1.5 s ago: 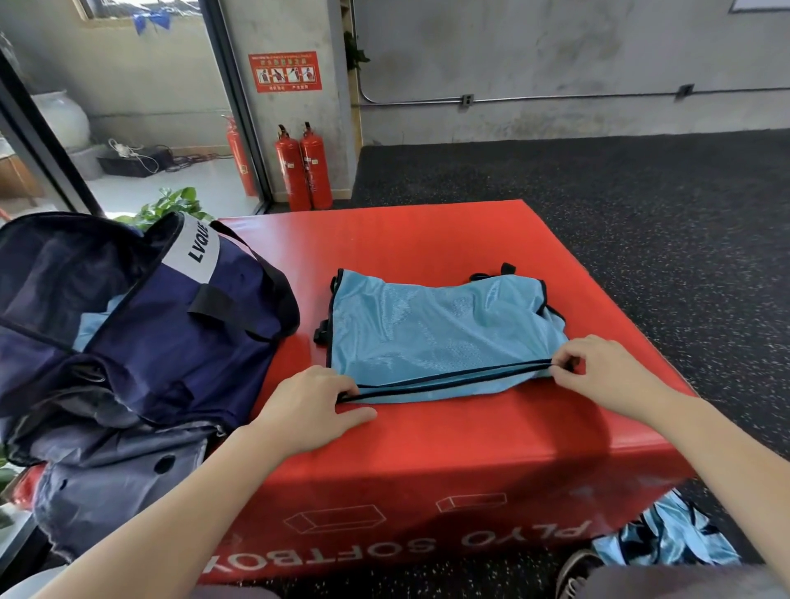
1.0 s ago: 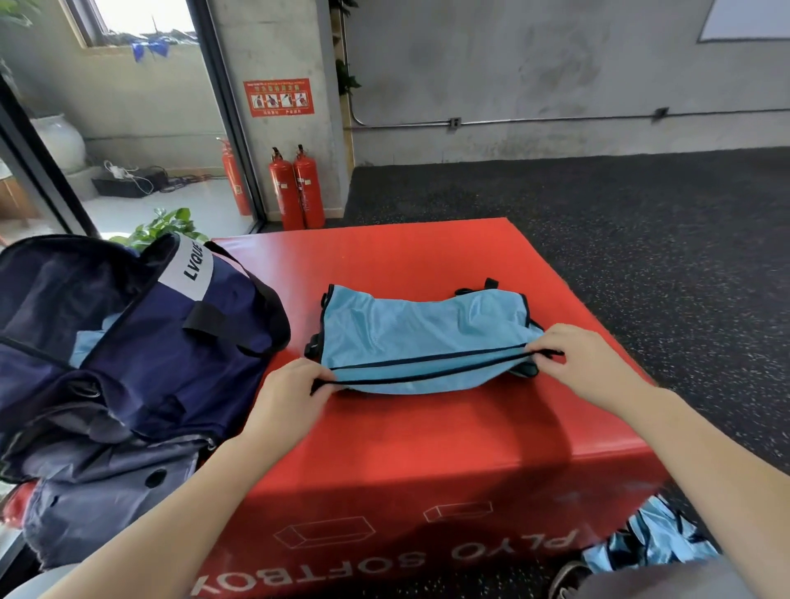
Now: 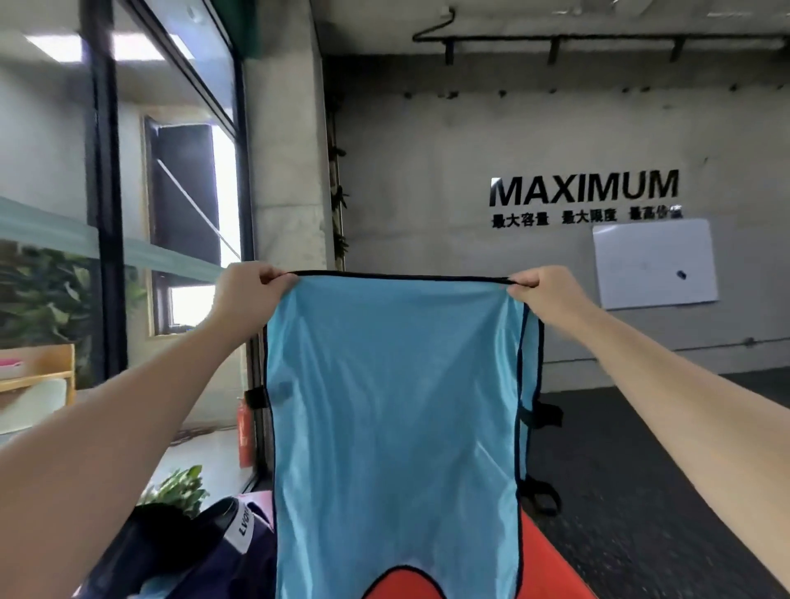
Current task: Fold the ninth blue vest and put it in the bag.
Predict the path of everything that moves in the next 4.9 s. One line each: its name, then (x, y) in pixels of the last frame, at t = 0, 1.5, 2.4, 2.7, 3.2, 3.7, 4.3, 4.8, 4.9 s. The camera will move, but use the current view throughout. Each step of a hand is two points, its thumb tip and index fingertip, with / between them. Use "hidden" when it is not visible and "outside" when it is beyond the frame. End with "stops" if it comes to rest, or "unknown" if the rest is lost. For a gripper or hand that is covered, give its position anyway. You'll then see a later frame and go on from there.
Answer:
light blue vest with black trim: (395, 432) (382, 439) (402, 533) (411, 550) (406, 515) (388, 360) (408, 572) outside outside
left hand: (295, 273)/(291, 287) (254, 307)/(256, 302) (299, 436)/(307, 425) (326, 464)/(324, 464) (334, 426)/(333, 429) (316, 325)/(314, 326) outside (314, 565)/(317, 565) (308, 570)/(318, 564)
right hand: (511, 289)/(509, 281) (507, 302)/(500, 300) (497, 414)/(483, 410) (472, 456)/(476, 455) (463, 419)/(469, 423) (455, 323)/(458, 325) (512, 585)/(510, 581) (508, 544)/(504, 544) (498, 543)/(497, 541)

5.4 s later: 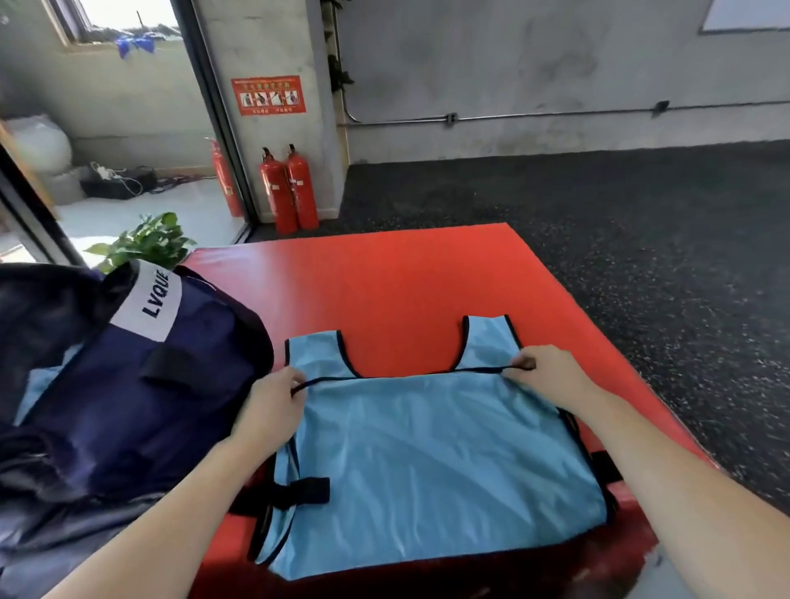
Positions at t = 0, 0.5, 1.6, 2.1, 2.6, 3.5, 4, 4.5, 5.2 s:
light blue vest with black trim: (432, 457) (443, 481) (436, 440) (434, 421) (432, 425) (446, 418) (434, 421) stops
left hand: (301, 389)/(306, 381) (301, 403)/(311, 404) (301, 350)/(303, 349) (299, 335)/(300, 339) (318, 367)/(303, 345) (313, 414)/(316, 392) (288, 431)/(293, 416) (257, 437)/(259, 430) (292, 496)/(283, 442)
right hand: (501, 372)/(508, 373) (530, 396)/(535, 394) (515, 332)/(516, 332) (519, 311)/(523, 311) (512, 348)/(521, 332) (344, 411)/(348, 410) (320, 423)/(293, 421) (308, 456)/(284, 425) (335, 457)/(323, 422)

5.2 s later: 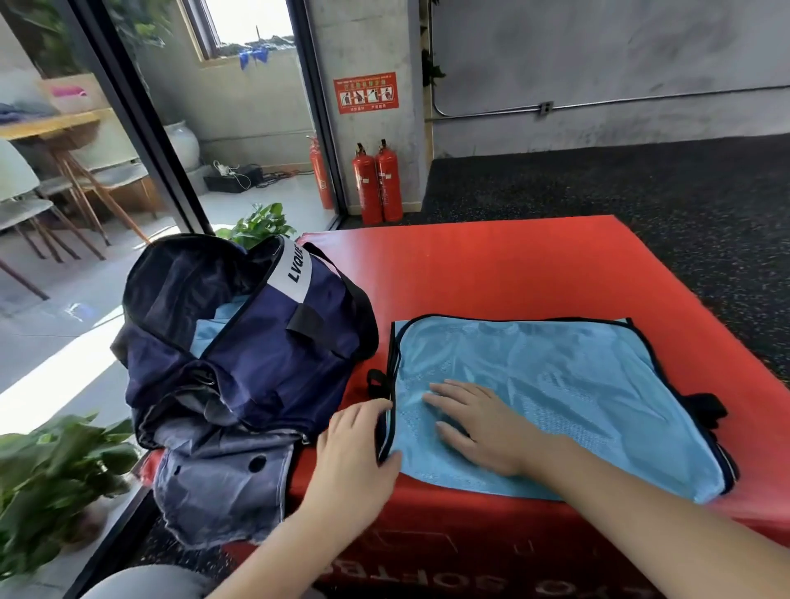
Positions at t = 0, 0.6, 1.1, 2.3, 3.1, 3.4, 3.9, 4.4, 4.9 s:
light blue vest with black trim: (543, 401) (544, 406) (544, 408) (539, 393) (536, 396) (534, 393) (561, 333) (565, 319) (527, 350)
left hand: (400, 449)/(393, 401) (342, 471)/(343, 472) (412, 486)/(424, 459) (458, 419)/(431, 378) (460, 438)/(432, 407) (446, 439)/(417, 415) (472, 328)/(450, 309) (490, 314)/(476, 293) (425, 405)/(430, 381)
right hand: (436, 423)/(423, 390) (409, 476)/(398, 422) (405, 497)/(389, 430) (699, 472)/(692, 424) (727, 462)/(731, 449) (661, 495)/(650, 464) (631, 430)/(628, 395) (600, 402)/(596, 397) (478, 424)/(479, 398)

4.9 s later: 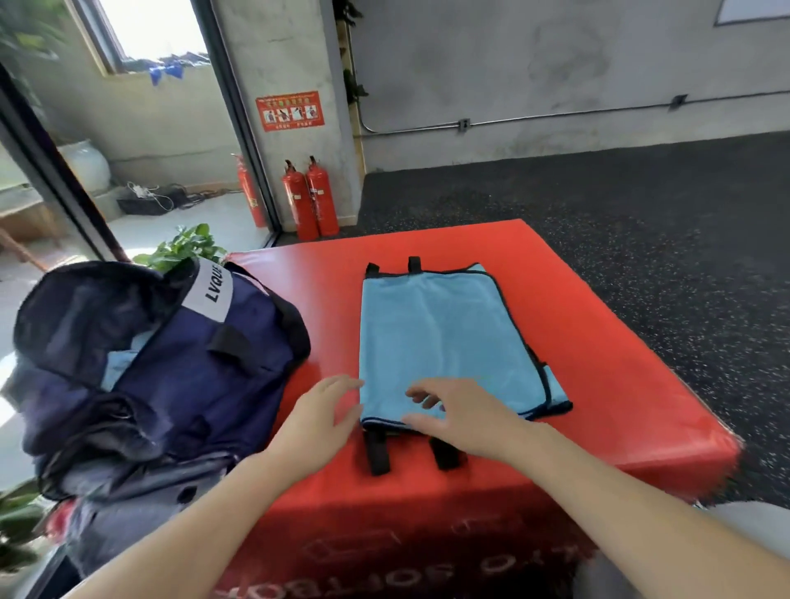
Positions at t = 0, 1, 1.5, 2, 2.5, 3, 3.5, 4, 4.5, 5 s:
light blue vest with black trim: (442, 346) (453, 390) (459, 412) (453, 415) (452, 409) (439, 407) (446, 410) (452, 409) (450, 410) (410, 404)
left hand: (357, 410)/(361, 386) (396, 503)/(393, 477) (374, 456)/(368, 458) (361, 367)/(366, 357) (372, 361)/(356, 346) (383, 336)/(364, 317) (380, 339)/(379, 342) (389, 345)/(386, 349) (381, 342)/(373, 344) (445, 345)/(428, 329)
right hand: (404, 419)/(405, 395) (554, 489)/(542, 456) (556, 462)/(565, 459) (509, 355)/(515, 362) (493, 347)/(501, 331) (403, 347)/(414, 324) (437, 356)/(428, 335) (468, 360)/(442, 336) (484, 348)/(481, 348) (465, 400)/(480, 400)

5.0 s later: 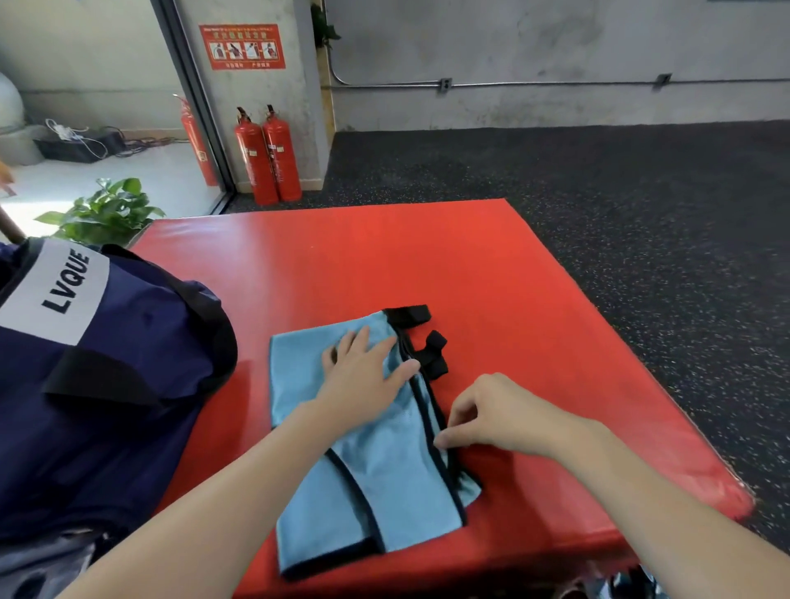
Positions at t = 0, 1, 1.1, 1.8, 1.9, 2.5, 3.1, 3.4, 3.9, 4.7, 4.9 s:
light blue vest with black trim: (364, 438) (358, 434) (355, 439) (351, 476) (355, 487) (365, 484) (361, 451) (361, 448) (353, 450) (377, 406) (380, 407)
left hand: (412, 360)/(392, 336) (331, 550)/(329, 491) (323, 588)/(324, 508) (295, 590)/(293, 580) (289, 579)/(286, 582) (280, 450)/(278, 455) (283, 473)/(273, 427) (272, 458)/(284, 448) (286, 408)/(310, 401) (352, 468)/(359, 446) (351, 474)/(357, 470)
right hand: (433, 443)/(452, 440) (459, 496)/(436, 479) (456, 516)/(430, 487) (450, 590)/(440, 573) (451, 588)/(451, 581) (413, 431)/(415, 436) (383, 382)/(385, 388) (376, 386)/(391, 392) (372, 394)/(373, 385) (380, 460)/(390, 446) (378, 502)/(387, 482)

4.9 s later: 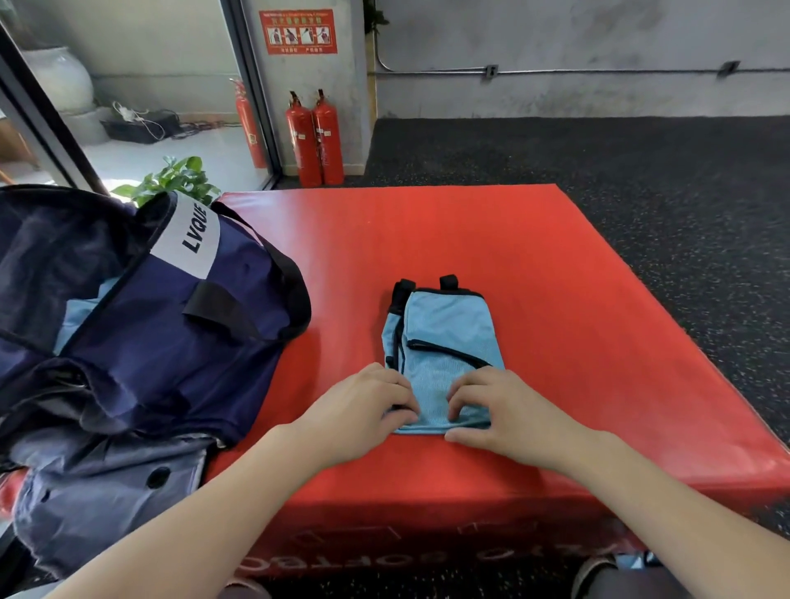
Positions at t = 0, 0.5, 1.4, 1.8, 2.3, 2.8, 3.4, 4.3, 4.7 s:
light blue vest with black trim: (444, 358) (446, 354) (457, 396) (451, 397) (446, 394) (438, 393) (441, 393) (260, 353) outside
left hand: (417, 414)/(421, 412) (427, 424)/(420, 407) (428, 361)/(421, 365) (403, 363)/(401, 361) (437, 375)/(443, 375) (442, 395)/(424, 401) (421, 388)/(430, 376) (236, 377)/(222, 327) outside
right hand: (443, 437)/(449, 423) (445, 414)/(450, 415) (489, 367)/(494, 372) (474, 355)/(483, 361) (477, 351)/(496, 356) (455, 384)/(476, 368) (460, 388)/(453, 369) (321, 333)/(347, 340) (51, 322)/(41, 259)

